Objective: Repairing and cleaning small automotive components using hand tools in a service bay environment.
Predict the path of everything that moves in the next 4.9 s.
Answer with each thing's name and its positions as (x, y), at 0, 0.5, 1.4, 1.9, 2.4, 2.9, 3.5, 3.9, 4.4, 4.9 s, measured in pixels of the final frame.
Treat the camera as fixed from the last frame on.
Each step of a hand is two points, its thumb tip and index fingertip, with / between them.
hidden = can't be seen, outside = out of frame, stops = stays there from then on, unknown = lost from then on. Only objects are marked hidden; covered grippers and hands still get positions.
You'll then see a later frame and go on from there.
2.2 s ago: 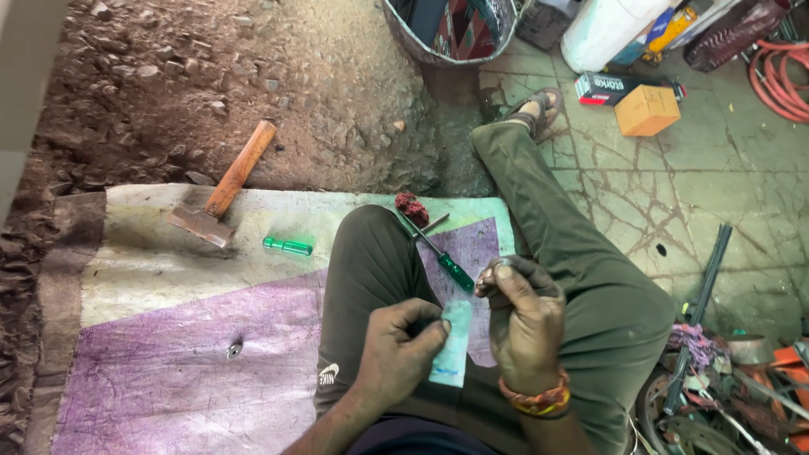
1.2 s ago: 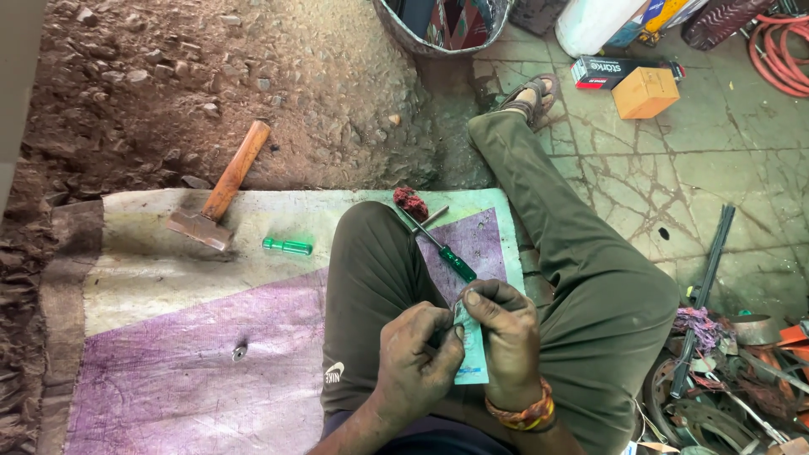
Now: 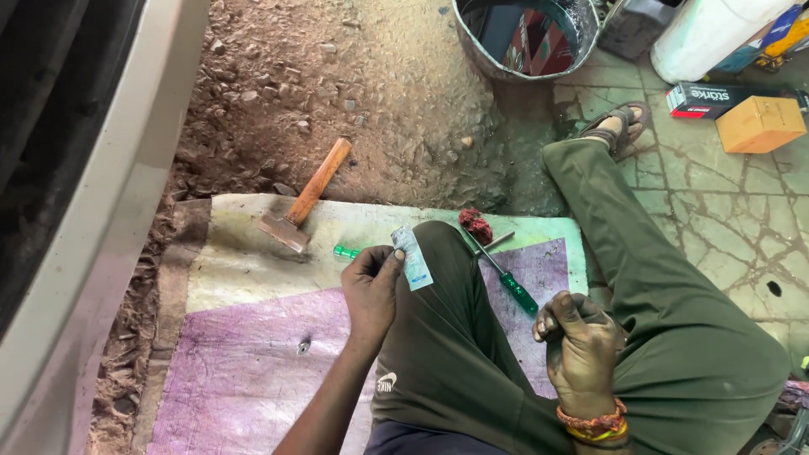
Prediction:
small blue-white plastic sachet: (412, 258) (416, 253) (250, 346) (194, 385) stops
small metal plug bolt: (303, 345) (303, 345) (303, 345) (318, 329) (422, 279) (472, 289) (447, 275) stops
left hand: (400, 254)/(398, 259) (377, 262)/(377, 265) (276, 329)/(245, 326) (334, 317)/(314, 325) (402, 270)/(400, 251) (453, 278)/(448, 258) (442, 271)/(437, 256) (444, 276)/(440, 262) (454, 287)/(440, 269) (455, 289)/(440, 268)
right hand: (566, 297)/(555, 310) (535, 296)/(528, 292) (518, 286)/(504, 264) (511, 289)/(497, 268) (458, 318)/(470, 255) (462, 319)/(482, 258) (474, 321)/(460, 267) (532, 318)/(470, 264) (525, 336)/(482, 274) (466, 359)/(465, 282)

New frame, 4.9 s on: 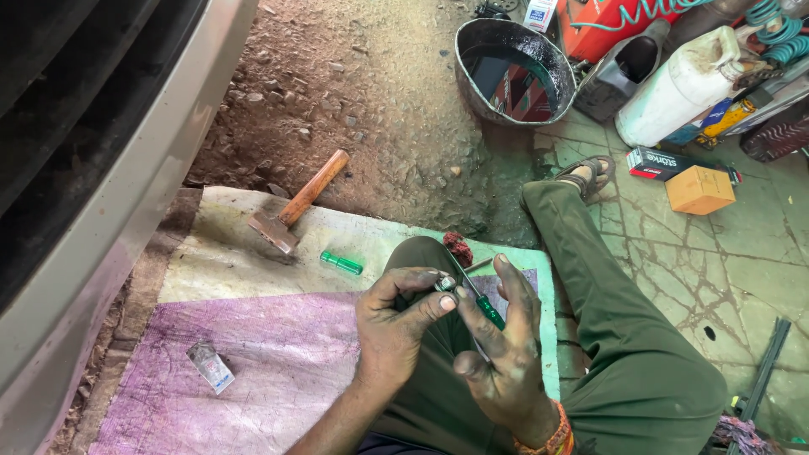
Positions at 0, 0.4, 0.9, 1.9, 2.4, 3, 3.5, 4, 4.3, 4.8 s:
small blue-white plastic sachet: (210, 365) (210, 365) (210, 365) (256, 343) (315, 305) (486, 262) (564, 235) (448, 288) (614, 238) (671, 257)
small metal plug bolt: (445, 283) (441, 291) (421, 281) (340, 332) (340, 332) (340, 332) (340, 332) hidden hidden hidden
long green-handled screwdriver: (478, 296) (478, 296) (478, 296) (478, 296) (478, 296) (555, 283) (592, 253) (554, 251) (571, 219) (735, 280)
left hand: (447, 301)/(434, 282) (437, 300)/(428, 288) (417, 294)/(408, 286) (271, 349)/(236, 359) (313, 312)/(311, 318) (457, 282)/(448, 281) (504, 254)/(495, 252) (447, 298)/(442, 289) (559, 262)/(549, 253) (632, 284)/(625, 282)
right hand: (458, 361)/(458, 292) (543, 299)/(460, 276) (505, 328)/(482, 285) (547, 270)/(530, 269) (542, 253)/(539, 255) (543, 254)/(542, 253) (561, 236)/(563, 246) (536, 252)/(539, 253) (539, 220)/(551, 224) (715, 274)/(711, 287)

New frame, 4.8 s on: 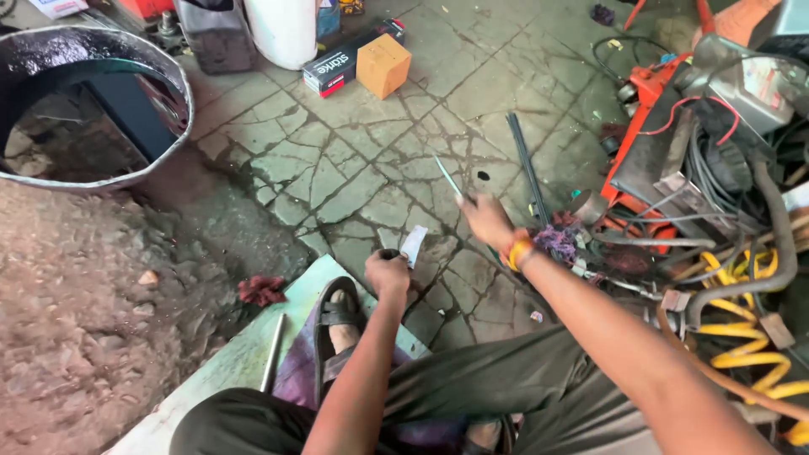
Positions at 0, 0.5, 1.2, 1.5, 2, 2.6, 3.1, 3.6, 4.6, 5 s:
small blue-white plastic sachet: (412, 245) (409, 214) (402, 219) (402, 216) (400, 215) (406, 216) stops
long green-handled screwdriver: (473, 212) (455, 246) (453, 248) (452, 233) (453, 236) (468, 232) (470, 237) (467, 238) (468, 231) (474, 236)
left hand: (405, 253)/(399, 252) (406, 247)/(396, 238) (429, 264)/(408, 239) (431, 262)/(409, 238) (429, 263)/(409, 239) (435, 261)/(411, 238) (439, 268)/(412, 237) (442, 271)/(410, 237) (448, 267)/(416, 239) (446, 263)/(417, 239)
right hand: (458, 198)/(461, 206) (441, 243)/(445, 245) (436, 248)/(433, 237) (433, 231)/(434, 227) (433, 238)/(422, 231) (431, 233)/(438, 231) (433, 237)/(440, 227) (428, 239)/(427, 235) (427, 229)/(427, 225) (426, 236)/(433, 230)

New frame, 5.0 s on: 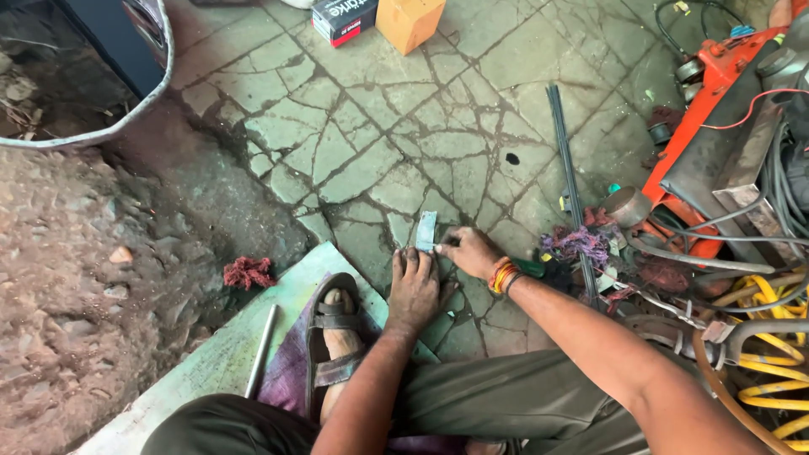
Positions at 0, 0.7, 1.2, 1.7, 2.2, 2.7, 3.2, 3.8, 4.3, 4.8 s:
long green-handled screwdriver: (490, 259) (477, 233) (487, 246) (504, 249) (477, 241) (482, 248) (482, 242) (481, 246) (482, 252) (487, 234)
right hand: (438, 249)/(445, 243) (437, 232)/(442, 222) (445, 242)/(444, 238) (456, 243)/(458, 242) (431, 241)/(427, 231) (435, 235)/(436, 229) (438, 227)/(438, 220) (435, 238)/(436, 234) (436, 241)/(439, 234) (446, 224)/(445, 217)

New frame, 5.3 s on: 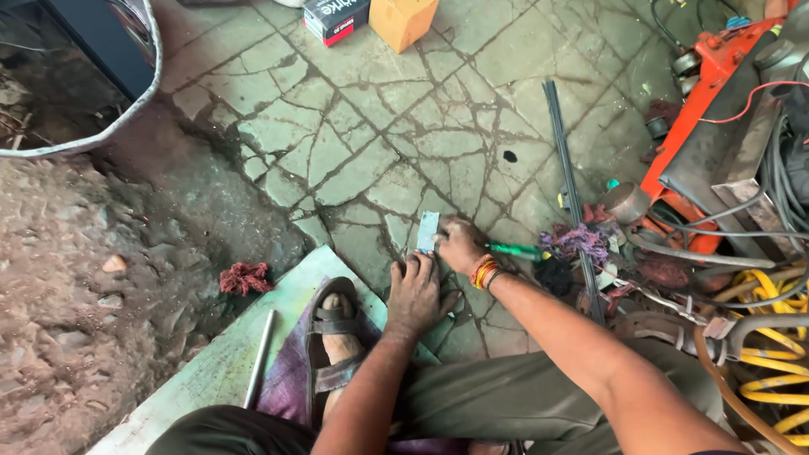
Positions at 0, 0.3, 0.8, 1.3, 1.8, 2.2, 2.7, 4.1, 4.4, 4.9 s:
long green-handled screwdriver: (484, 245) (486, 248) (487, 246) (494, 260) (490, 254) (489, 257) (495, 255) (485, 250) stops
right hand: (434, 236)/(439, 227) (437, 234)/(446, 228) (436, 246)/(438, 236) (442, 247)/(449, 237) (446, 252)/(445, 245) (446, 244)/(446, 240) (443, 251)/(443, 246) (437, 246)/(434, 237) (436, 243)/(432, 231) (436, 237)/(435, 221)

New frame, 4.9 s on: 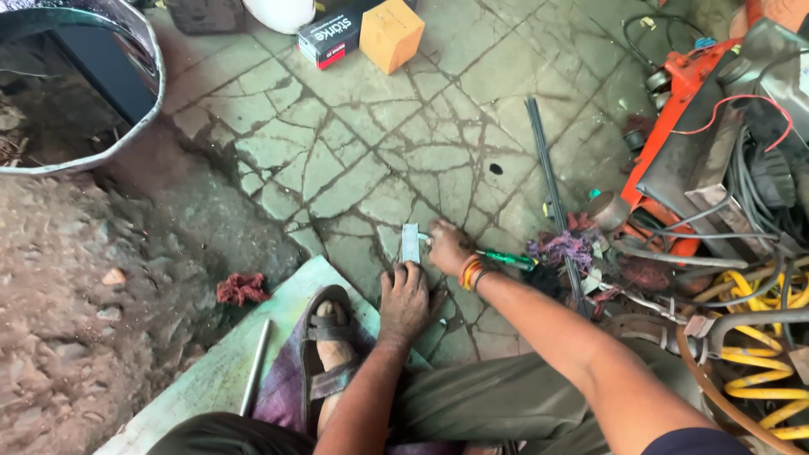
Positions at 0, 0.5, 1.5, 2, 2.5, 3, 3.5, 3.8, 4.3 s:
small blue-white plastic sachet: (410, 244) (407, 238) (409, 241) (407, 238) (408, 239) (408, 238) (409, 240) (411, 245) (427, 254)
long green-handled screwdriver: (478, 252) (471, 245) (475, 250) (472, 242) (463, 240) (465, 250) (464, 250) (481, 260) (496, 275)
left hand: (445, 292)/(417, 266) (440, 287)/(414, 264) (437, 286)/(416, 262) (439, 284)/(411, 255) (438, 284)/(413, 260) (437, 284)/(413, 260) (440, 283)/(414, 261) (422, 273)/(414, 266) (429, 269)/(422, 264)
right hand: (431, 244)/(430, 228) (422, 246)/(417, 235) (421, 248)/(424, 240) (423, 235)/(427, 231) (416, 244)/(420, 237) (417, 235)/(422, 233) (416, 240)/(422, 236) (439, 237)/(446, 235) (429, 254)/(429, 252)

